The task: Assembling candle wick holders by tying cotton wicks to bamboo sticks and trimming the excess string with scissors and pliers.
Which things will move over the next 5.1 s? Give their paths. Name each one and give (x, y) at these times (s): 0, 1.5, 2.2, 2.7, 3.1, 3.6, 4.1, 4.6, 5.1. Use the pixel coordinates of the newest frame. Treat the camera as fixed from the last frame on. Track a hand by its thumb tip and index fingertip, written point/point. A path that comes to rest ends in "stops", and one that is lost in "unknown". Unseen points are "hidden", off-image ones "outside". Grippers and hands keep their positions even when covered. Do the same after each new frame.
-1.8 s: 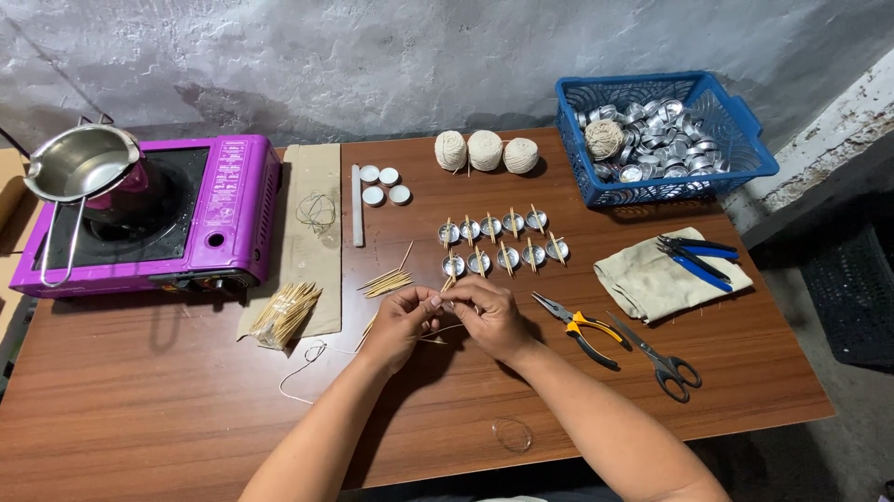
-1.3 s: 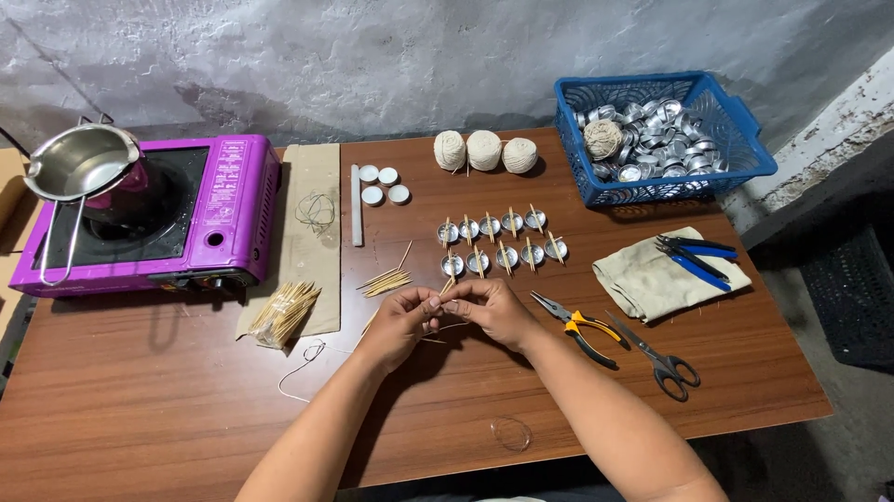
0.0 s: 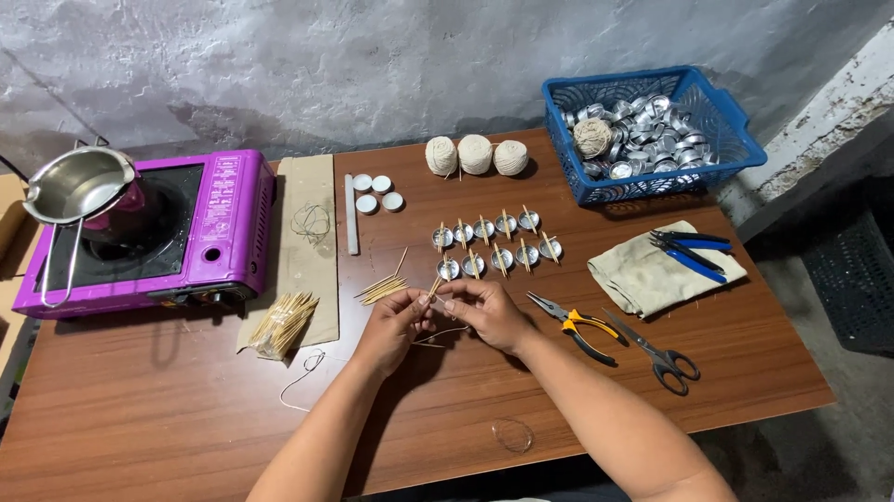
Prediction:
pair of bamboo sticks: (433, 290) (442, 295) (440, 295) (442, 296) (442, 300) (446, 298) (447, 298) (443, 306) (439, 315)
left hand: (429, 296)/(435, 298) (440, 306)/(446, 310) (439, 305)/(441, 309) (441, 307)/(441, 304) (443, 306)/(445, 306) (443, 310)/(447, 314) (447, 312)/(454, 313) (445, 318)/(443, 315) (441, 324)/(441, 322)
right hand: (442, 304)/(433, 288) (446, 294)/(436, 291) (443, 302)/(437, 297) (442, 305)/(439, 302) (442, 301)/(440, 302) (441, 300)/(438, 302) (439, 301)/(441, 307) (441, 306)/(442, 308) (441, 313)/(443, 317)

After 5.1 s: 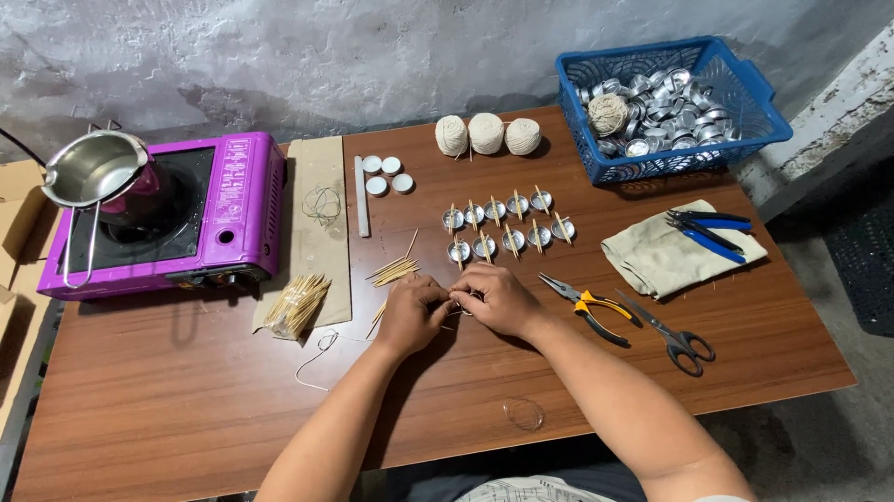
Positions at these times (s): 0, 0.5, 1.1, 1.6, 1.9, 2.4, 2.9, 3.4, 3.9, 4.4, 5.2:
black-handled scissors: (673, 339) (673, 339) (673, 339) (665, 330) (676, 340) (704, 356) (539, 376) (509, 366) (506, 365) (520, 358) (674, 337)
pair of bamboo sticks: (450, 296) (452, 293) (447, 283) (454, 283) (447, 279) (449, 288) (453, 302) (455, 308) (457, 307) (450, 298) (441, 277)
left hand: (452, 305)/(452, 303) (452, 302)/(451, 298) (451, 291)/(456, 291) (451, 294)/(457, 298) (448, 289)/(452, 296) (446, 304)/(445, 306) (451, 316)/(452, 322) (457, 319)/(458, 331) (458, 320)/(458, 331) (452, 311)/(454, 318) (440, 284)/(444, 284)
right hand: (452, 294)/(454, 298) (454, 292)/(454, 295) (543, 279)/(535, 260) (670, 318)/(672, 304) (681, 353)/(674, 333) (715, 387)/(716, 359) (544, 404)/(511, 391) (523, 382)/(488, 382) (516, 382)/(485, 381) (511, 375)/(495, 361) (688, 360)/(687, 369)

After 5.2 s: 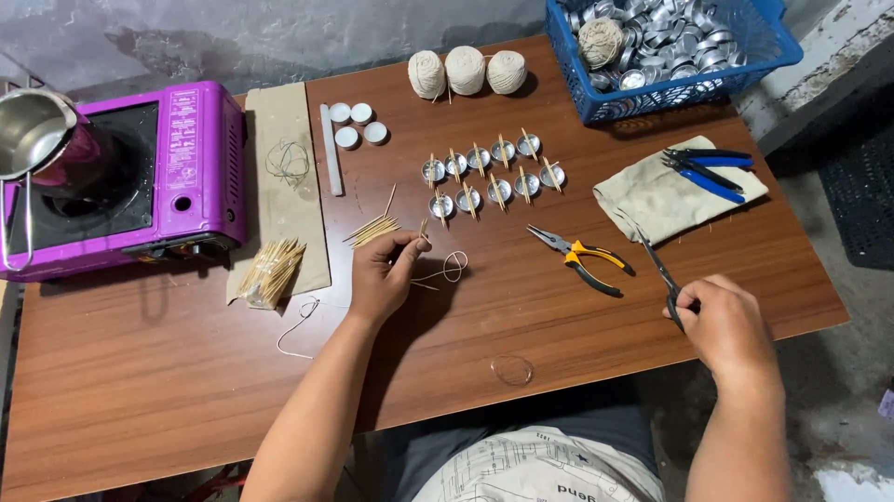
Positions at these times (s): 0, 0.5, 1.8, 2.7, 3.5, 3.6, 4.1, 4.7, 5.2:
black-handled scissors: (669, 284) (690, 299) (668, 288) stops
pair of bamboo sticks: (422, 234) (422, 235) (442, 242) (482, 287) (485, 301) (486, 299) (489, 304) stops
thin wire loop: (513, 371) (513, 371) (506, 318) (499, 322) (500, 329) (499, 328) (504, 336) hidden hidden
left hand: (421, 242)/(426, 242) (421, 245)/(427, 246) (447, 256)/(451, 258) (479, 294)/(477, 299) (477, 311)/(472, 317) (476, 309)/(473, 316) (483, 312)/(478, 319) (480, 312)/(474, 319) (476, 312)/(477, 320)
right hand: (682, 307)/(681, 316) (706, 323)/(703, 317) (499, 297)/(482, 302) (488, 285)/(481, 280) (481, 306)/(482, 307) (482, 306)/(478, 310) (488, 305)/(498, 318) (487, 301)/(482, 303) (488, 306)/(483, 308)

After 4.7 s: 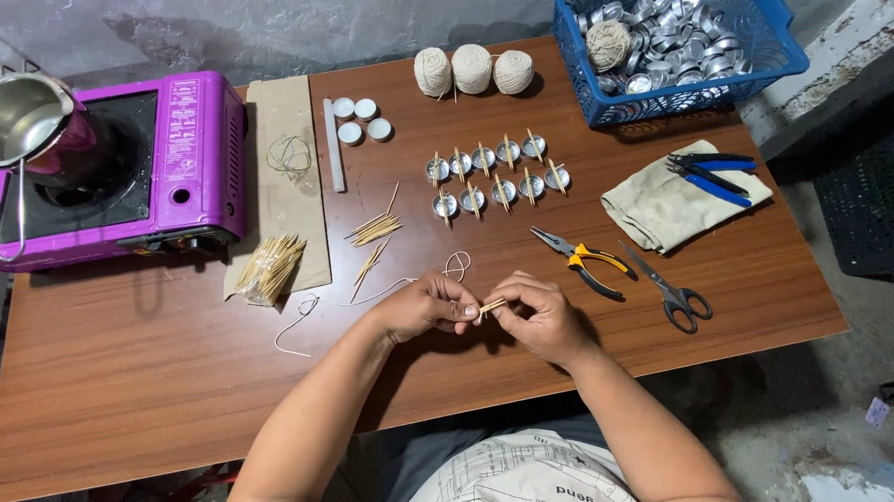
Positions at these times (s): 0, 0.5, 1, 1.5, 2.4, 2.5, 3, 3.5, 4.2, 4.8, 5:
black-handled scissors: (670, 294) (670, 294) (670, 294) (670, 294) (670, 294) (670, 294) (669, 296) (677, 303) (530, 380) (520, 364) (519, 361)
pair of bamboo sticks: (490, 305) (491, 311) (499, 309) (506, 303) (486, 281) (485, 278) (486, 280) (484, 281) (481, 276) (485, 281) (487, 282)
left hand: (482, 314)/(476, 322) (478, 314)/(479, 322) (490, 314)/(485, 323) (490, 312)/(490, 309) (478, 289)/(478, 298) (476, 287)/(478, 297) (477, 288)/(479, 300) (476, 288)/(475, 301) (472, 284)/(475, 292) (477, 288)/(480, 293) (478, 289)/(480, 296)
right hand: (490, 304)/(485, 305) (491, 309)/(485, 311) (498, 304)/(496, 309) (503, 300)/(500, 305) (501, 300)/(501, 285) (510, 293)/(508, 280) (676, 324)/(675, 300) (690, 327)/(693, 290) (555, 417)/(509, 388) (527, 385)/(502, 363) (525, 381)/(501, 360)

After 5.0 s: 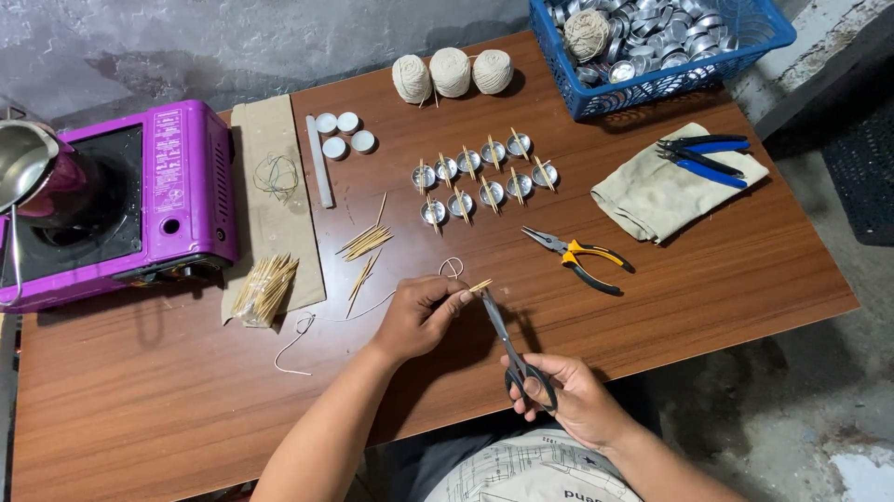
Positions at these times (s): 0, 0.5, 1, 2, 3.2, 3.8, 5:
black-handled scissors: (517, 364) (518, 360) (518, 355) (699, 298) stops
yellow-handled needle-nose pliers: (571, 251) (571, 251) (571, 251) (571, 251) (550, 333) (531, 342) (531, 340)
pair of bamboo sticks: (478, 287) (481, 289) (480, 289) (457, 281) (461, 311) (467, 324) (468, 320)
left hand: (469, 295)/(473, 302) (473, 297)/(475, 302) (473, 297)/(477, 299) (450, 289)/(457, 301) (456, 316)/(458, 327) (462, 330)/(465, 339) (464, 324)/(469, 335)
right hand: (525, 384)/(502, 363) (525, 380)/(504, 359) (518, 376)/(505, 356) (714, 319)/(701, 291) (567, 331)/(574, 351) (547, 329)/(559, 355) (541, 330)/(556, 359)

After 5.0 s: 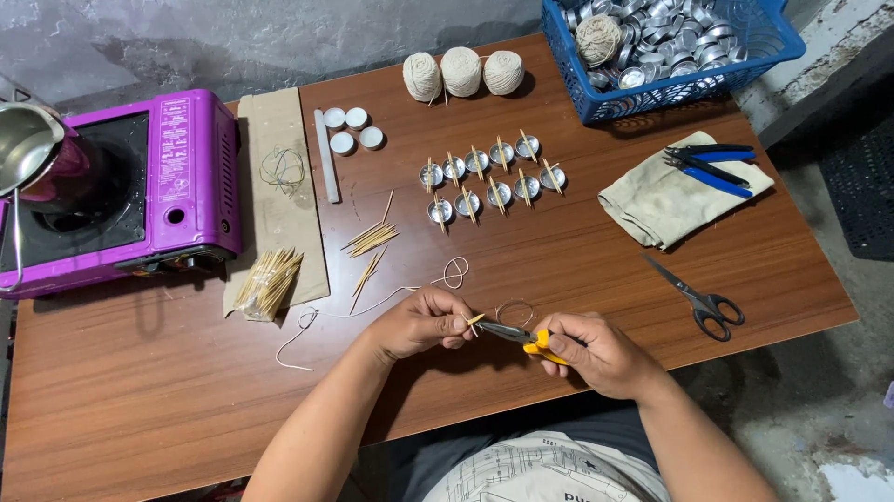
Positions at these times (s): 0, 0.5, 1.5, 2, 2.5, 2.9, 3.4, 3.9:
yellow-handled needle-nose pliers: (538, 343) (522, 361) (518, 355) (535, 330) (542, 329) (515, 351) (508, 358) (518, 339)
pair of bamboo sticks: (474, 321) (471, 326) (463, 312) (487, 290) (494, 285) (477, 305) (469, 313) (472, 297)
left hand: (469, 325)/(474, 336) (469, 327)/(476, 332) (465, 305)/(474, 286) (471, 297)/(477, 293) (475, 303)/(476, 294) (485, 314)/(492, 306) (447, 301)/(479, 294) (462, 299)/(466, 287)
right hand: (548, 333)/(561, 363) (534, 344)/(527, 371) (526, 349)/(526, 375) (546, 332)/(538, 352) (549, 327)/(547, 356) (529, 352)/(510, 364) (520, 356)/(507, 375) (530, 339)/(519, 357)

